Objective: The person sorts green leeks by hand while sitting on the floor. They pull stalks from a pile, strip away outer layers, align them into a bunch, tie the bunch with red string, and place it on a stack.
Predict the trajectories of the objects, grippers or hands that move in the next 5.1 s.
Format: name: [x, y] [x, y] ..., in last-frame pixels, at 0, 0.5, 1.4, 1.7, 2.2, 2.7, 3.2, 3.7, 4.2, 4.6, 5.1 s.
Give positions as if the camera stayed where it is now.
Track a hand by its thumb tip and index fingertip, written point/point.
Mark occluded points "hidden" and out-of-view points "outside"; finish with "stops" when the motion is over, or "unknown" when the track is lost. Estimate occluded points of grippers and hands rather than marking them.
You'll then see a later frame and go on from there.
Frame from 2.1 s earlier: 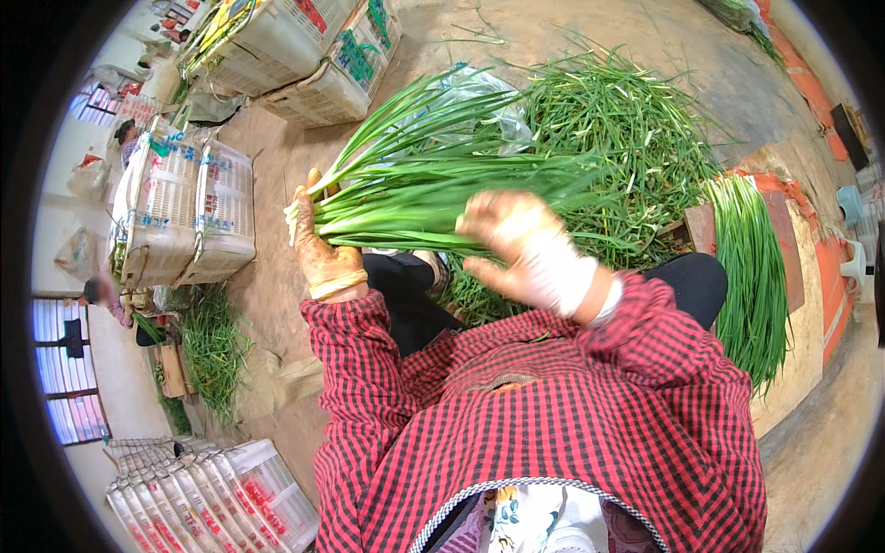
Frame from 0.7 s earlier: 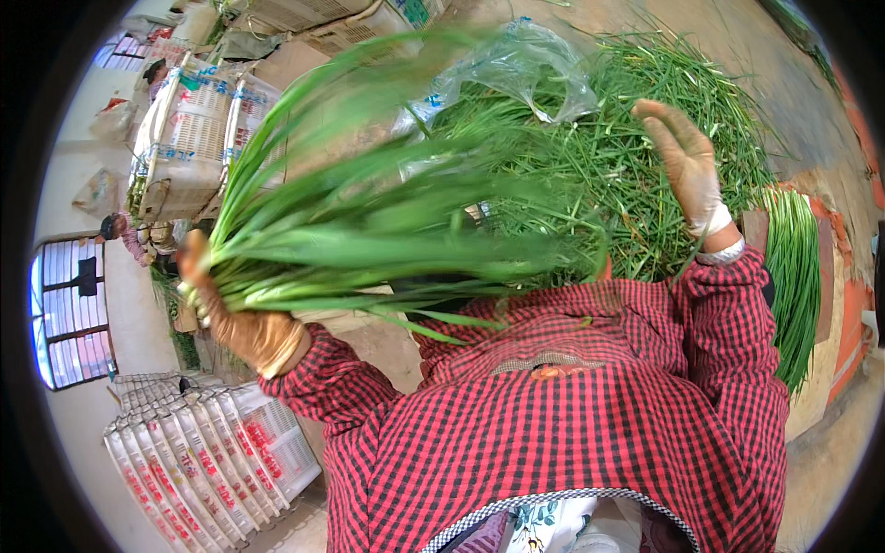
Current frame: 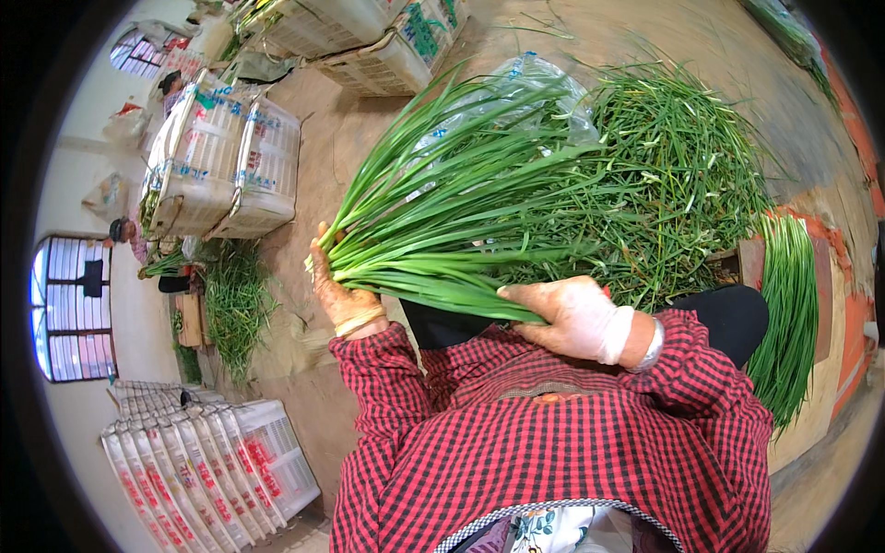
handful of green leeks: [436, 228] [474, 226] [509, 246] [608, 198] [847, 260] hidden hidden hidden hidden hidden hidden
large bunch of green leeks: [788, 304] [788, 304] [788, 304] [788, 304] [788, 304] [807, 286] [810, 286] [833, 286] stops
single leek stalk: hidden hidden hidden hidden hidden hidden hidden hidden [767, 250] [824, 244] [774, 74]
left hand: [312, 244]/[322, 226] [393, 215]/[395, 198] [446, 180]/[459, 162] [581, 102]/[559, 51] [806, 199]/[784, 187] [775, 282]/[766, 261] [773, 292]/[760, 267] [732, 286]/[734, 275] [735, 293]/[736, 277] [740, 295]/[746, 277] [741, 294]/[745, 284]
right hand: [518, 330]/[507, 292] [487, 252]/[484, 232] [635, 218]/[646, 160] [557, 267]/[642, 110] [836, 269]/[860, 236] [810, 264]/[819, 263] [784, 261]/[799, 265] [810, 265]/[805, 261] [795, 245]/[794, 246] unknown

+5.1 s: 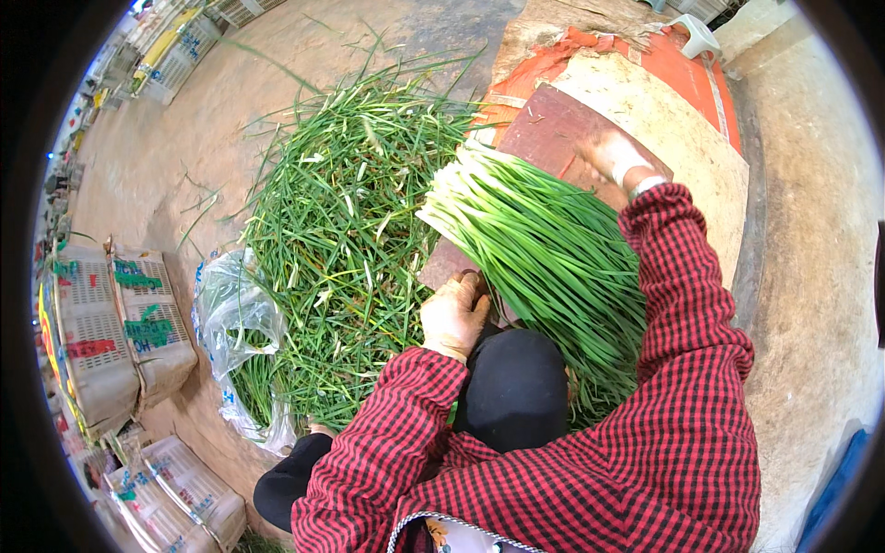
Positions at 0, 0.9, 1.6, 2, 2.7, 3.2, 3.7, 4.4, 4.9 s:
large bunch of green leeks: [539, 242] [539, 242] [539, 242] [539, 242] [542, 286] [550, 299] [547, 296] [539, 311] [550, 331]
red string: [571, 159] [563, 164] [553, 156] [557, 166] [522, 298] [519, 303] [515, 294] [508, 312] [495, 341]
left hand: [485, 299]/[479, 285] [478, 328]/[467, 304] [489, 319]/[492, 312] [489, 310]/[495, 310] [516, 293]/[519, 293] [505, 297]/[512, 296] [503, 282]/[508, 287] [514, 257]/[517, 271] [484, 231]/[468, 217]
right hand: [572, 143]/[580, 155] [541, 170]/[540, 168] [537, 173]/[536, 175] [541, 177]/[537, 179] [506, 235]/[504, 227] [507, 259]/[497, 246] [507, 256]/[496, 243] [517, 248]/[511, 242] [543, 231]/[537, 235]

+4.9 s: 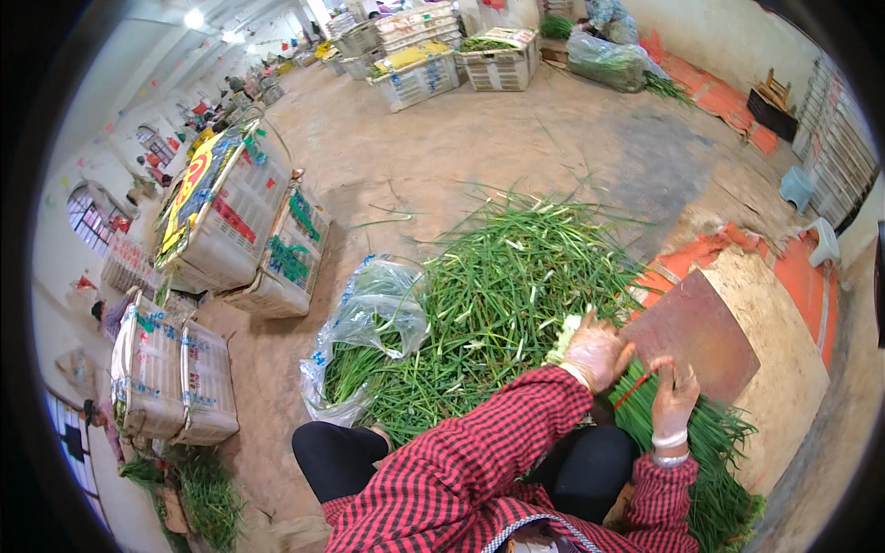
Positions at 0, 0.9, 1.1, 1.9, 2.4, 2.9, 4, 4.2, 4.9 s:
large bunch of green leeks: [657, 401] [657, 387] [667, 382] [711, 329] [718, 388] [655, 338] [652, 350] [649, 349] [657, 349]
red string: [633, 388] [629, 377] [631, 375] [681, 353] [651, 385] [612, 360] [615, 368] [614, 367] [627, 380]
left hand: [627, 352]/[620, 341] [607, 408]/[632, 346] [611, 404]/[624, 354] [652, 393]/[656, 326] [641, 389]/[641, 345] [581, 391]/[572, 344] [602, 363]/[604, 358] [599, 347]/[596, 348] [603, 370]/[605, 364]
right hand: [664, 363]/[660, 364] [621, 399]/[627, 395] [643, 321]/[642, 328] [639, 409]/[692, 359] [626, 393]/[623, 376] [621, 405]/[627, 388] [634, 383]/[614, 385] stops

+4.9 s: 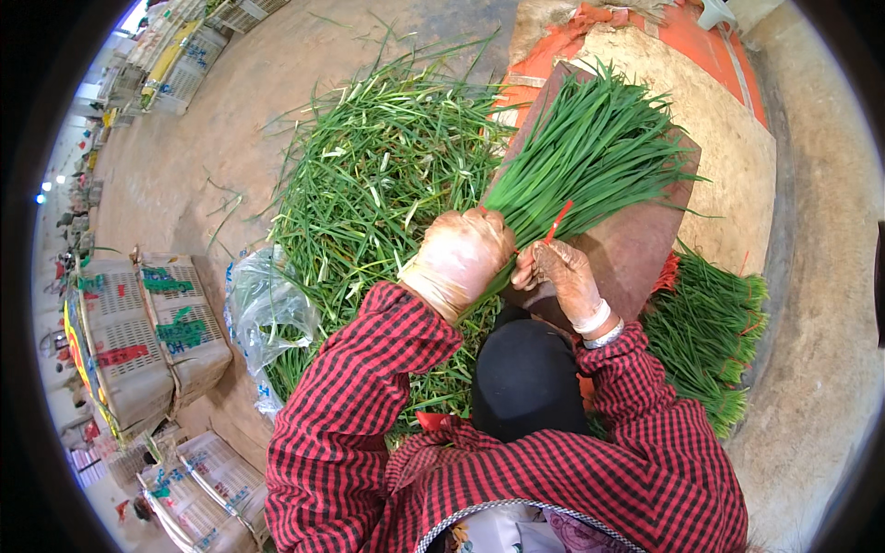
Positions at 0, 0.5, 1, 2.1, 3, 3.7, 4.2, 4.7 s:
large bunch of green leeks: [553, 187] [556, 199] [587, 199] [268, 495] [716, 489] [732, 377] [727, 357] [727, 357]
red string: [532, 245] [516, 249] hidden [359, 535] [680, 494] [737, 382] [737, 382] hidden
left hand: [493, 250]/[491, 241] [478, 249]/[450, 190] [523, 272]/[498, 212] [252, 435]/[249, 412] [421, 467]/[413, 361] [235, 361]/[243, 334] [274, 365]/[284, 343] [488, 338]/[485, 304]
right hand: [542, 248]/[523, 263] [550, 247]/[534, 281] [513, 258]/[502, 265] [298, 393]/[293, 362] [667, 420]/[679, 340] [689, 376]/[698, 363] [648, 321]/[644, 328] [602, 324]/[606, 317]

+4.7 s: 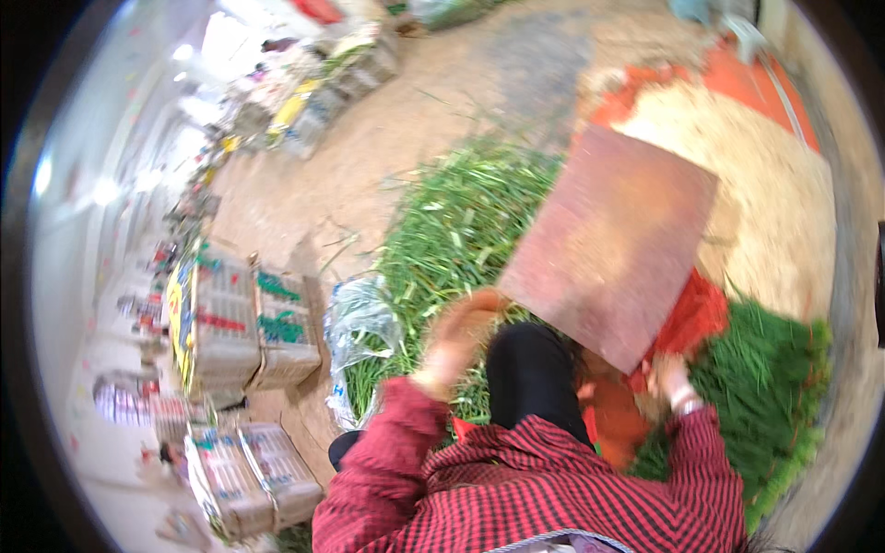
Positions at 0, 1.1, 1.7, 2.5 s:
red string: hidden [635, 291] [585, 245] hidden
clear plastic bag of leeks: [364, 343] [364, 343] [374, 345] [419, 352]
left hand: [502, 316]/[507, 294] [628, 295]/[626, 296] [340, 407]/[340, 404] [385, 420]/[389, 434]
right hand: [658, 371]/[664, 364] [660, 374]/[665, 370] [668, 296]/[662, 284] [372, 389]/[367, 383]

